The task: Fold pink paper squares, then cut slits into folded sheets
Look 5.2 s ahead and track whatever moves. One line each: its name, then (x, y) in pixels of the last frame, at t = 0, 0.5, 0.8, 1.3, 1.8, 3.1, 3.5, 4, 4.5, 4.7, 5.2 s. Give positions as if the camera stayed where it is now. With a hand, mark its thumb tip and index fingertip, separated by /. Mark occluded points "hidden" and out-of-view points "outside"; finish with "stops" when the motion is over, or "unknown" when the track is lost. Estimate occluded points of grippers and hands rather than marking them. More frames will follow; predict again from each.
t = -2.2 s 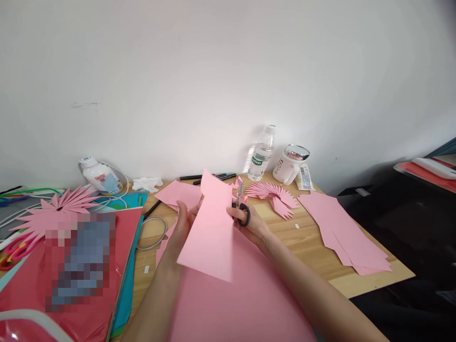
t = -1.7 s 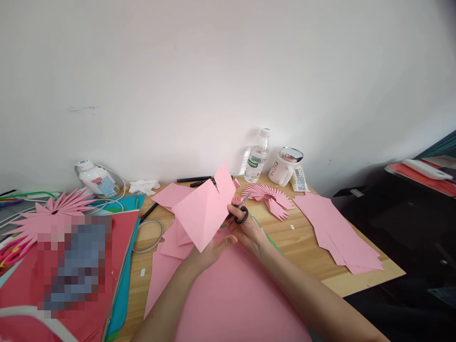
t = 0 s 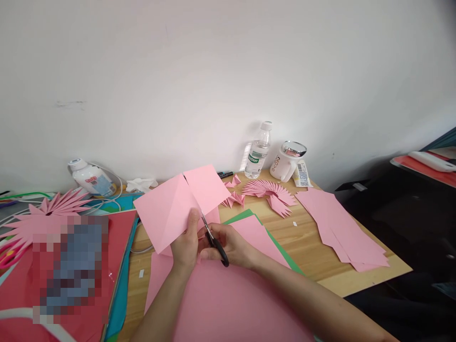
black-handled scissors: (212, 238) (214, 237) (213, 236) (213, 236) (213, 236) (213, 235) (214, 235) (214, 231) (195, 234) (201, 230) (216, 223)
pink paper with diagonal crease: (180, 205) (182, 206) (183, 206) (183, 206) (183, 206) (186, 206) (187, 206) (192, 199) (177, 200) (184, 195) (194, 199)
left hand: (193, 212)/(187, 205) (196, 212)/(188, 206) (198, 211)/(190, 208) (198, 211)/(191, 209) (197, 211)/(194, 211) (197, 211)/(191, 205) (196, 211)/(190, 205) (200, 209)/(199, 209) (181, 207)/(179, 204) (187, 198)/(178, 193) (200, 201)/(194, 197)
right hand: (207, 264)/(198, 242) (206, 262)/(199, 240) (205, 261)/(199, 240) (205, 261)/(199, 238) (204, 263)/(200, 240) (203, 253)/(204, 245) (203, 251)/(205, 246) (202, 242)/(205, 241) (182, 249)/(187, 242) (188, 241)/(193, 236) (204, 237)/(207, 225)

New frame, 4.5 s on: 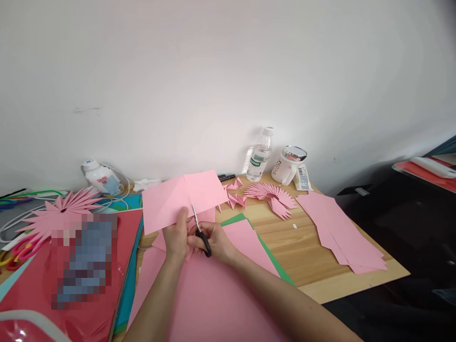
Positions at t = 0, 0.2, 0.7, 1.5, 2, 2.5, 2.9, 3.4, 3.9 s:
black-handled scissors: (199, 232) (205, 228) (220, 222) stops
pink paper with diagonal crease: (182, 199) (190, 195) (198, 199) (201, 199) (201, 198) (202, 198) (202, 200) (206, 200) (206, 200)
left hand: (186, 207)/(184, 203) (193, 198)/(183, 193) (204, 202)/(198, 198) (205, 203)/(198, 197) (206, 203)/(199, 197) (207, 204)/(202, 199) (207, 204)/(200, 197) (210, 206)/(201, 197) (210, 205)/(204, 198)
right hand: (187, 245)/(191, 239) (193, 238)/(197, 234) (208, 234)/(211, 224) (208, 232)/(212, 229) (207, 233)/(213, 230) (207, 231)/(214, 231) (208, 233)/(213, 227) (209, 231)/(213, 219) (209, 230)/(212, 220)

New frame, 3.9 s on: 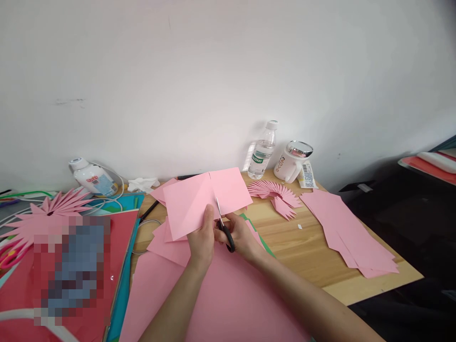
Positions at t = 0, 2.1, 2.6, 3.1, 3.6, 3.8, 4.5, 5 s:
black-handled scissors: (223, 226) (227, 224) (228, 223) (227, 223) (226, 222) (225, 221) (224, 222) (237, 218)
pink paper with diagonal crease: (205, 200) hidden hidden (204, 204) (203, 204) (202, 204) (194, 204) (198, 196)
small pink paper square: hidden hidden hidden (238, 190) (232, 188) (231, 188) (222, 192) hidden
right hand: (209, 235)/(212, 222) (211, 230)/(220, 223) (212, 229)/(223, 223) (209, 230)/(229, 228) (212, 229)/(222, 219) (212, 228)/(222, 218) (211, 229)/(218, 221) (224, 218)/(228, 208)

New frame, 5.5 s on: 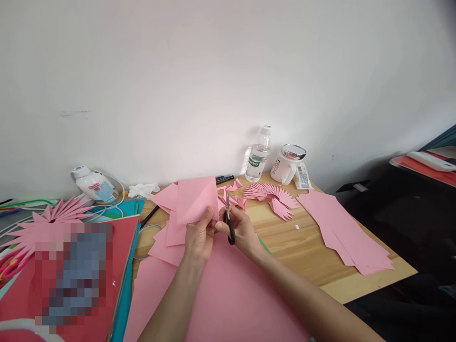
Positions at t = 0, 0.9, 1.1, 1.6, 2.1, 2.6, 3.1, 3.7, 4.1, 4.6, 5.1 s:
black-handled scissors: (229, 219) (249, 205) (245, 206) (242, 207) (245, 205) (231, 226) (236, 210) (249, 205) (245, 207) (254, 203) (253, 201)
pink paper with diagonal crease: (197, 200) (203, 208) (203, 207) (208, 205) (213, 223) (228, 244) (227, 249) stops
small pink paper square: hidden (230, 189) (223, 197) (213, 210) (222, 226) (229, 247) (228, 251) stops
folded pink paper sheet: (166, 198) (166, 198) (166, 198) (166, 198) (166, 198) (172, 199) (177, 198) (216, 217) (198, 209) (205, 196) (206, 205)
left hand: (213, 208)/(209, 216) (205, 214)/(195, 202) (195, 212)/(185, 204) (204, 210)/(192, 197) (176, 211)/(169, 204) (176, 209)/(172, 204) (186, 203)/(180, 198) (220, 217)/(207, 191) (199, 203)/(189, 191) (209, 209)/(204, 206) (212, 211)/(203, 203)
right hand: (215, 228)/(221, 222) (238, 203)/(244, 207) (236, 204)/(237, 202) (231, 206)/(233, 196) (232, 208)/(234, 193) (236, 227)/(220, 220) (225, 214)/(226, 206) (236, 205)/(238, 197) (232, 207)/(234, 195) (239, 202)/(245, 201) (241, 201)/(245, 193)

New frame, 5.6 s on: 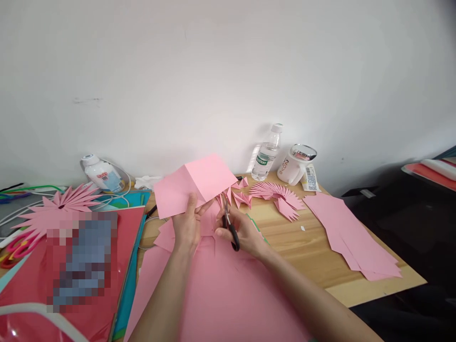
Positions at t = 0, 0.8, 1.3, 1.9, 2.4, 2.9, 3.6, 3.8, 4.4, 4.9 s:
folded pink paper sheet: (194, 185) (196, 194) (191, 195) (193, 196) (192, 197) (192, 197) (192, 197) (191, 197) (192, 197) (196, 198)
left hand: (199, 192)/(182, 181) (204, 198)/(194, 192) (206, 200)/(195, 194) (205, 199)/(196, 193) (204, 199)/(194, 193) (204, 199)/(196, 193) (204, 199)/(194, 192) (204, 198)/(193, 192) (204, 198)/(193, 192) (207, 200)/(197, 194)
right hand: (217, 236)/(220, 222) (215, 243)/(212, 226) (216, 244)/(212, 225) (215, 246)/(213, 226) (215, 246)/(213, 226) (214, 242)/(214, 228) (212, 239)/(215, 231) (211, 239)/(216, 232) (213, 238)/(216, 233) (214, 239)/(216, 223)

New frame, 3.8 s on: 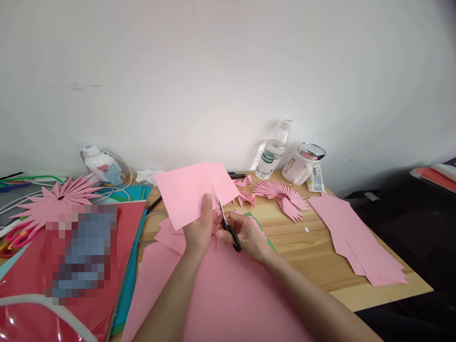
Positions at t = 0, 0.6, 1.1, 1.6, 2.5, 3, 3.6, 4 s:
folded pink paper sheet: (195, 193) (196, 193) (200, 194) (202, 195) (204, 194) (210, 195) stops
left hand: (207, 195)/(196, 188) (207, 195)/(196, 188) (210, 196)/(200, 189) (215, 197)/(201, 189) (213, 197)/(205, 193) (217, 199)/(206, 190) (218, 199)/(205, 188) (221, 198)/(207, 187)
right hand: (214, 237)/(218, 230) (216, 236)/(219, 230) (217, 237)/(218, 220) (218, 235)/(221, 222) (217, 231)/(221, 224) (218, 231)/(225, 218) stops

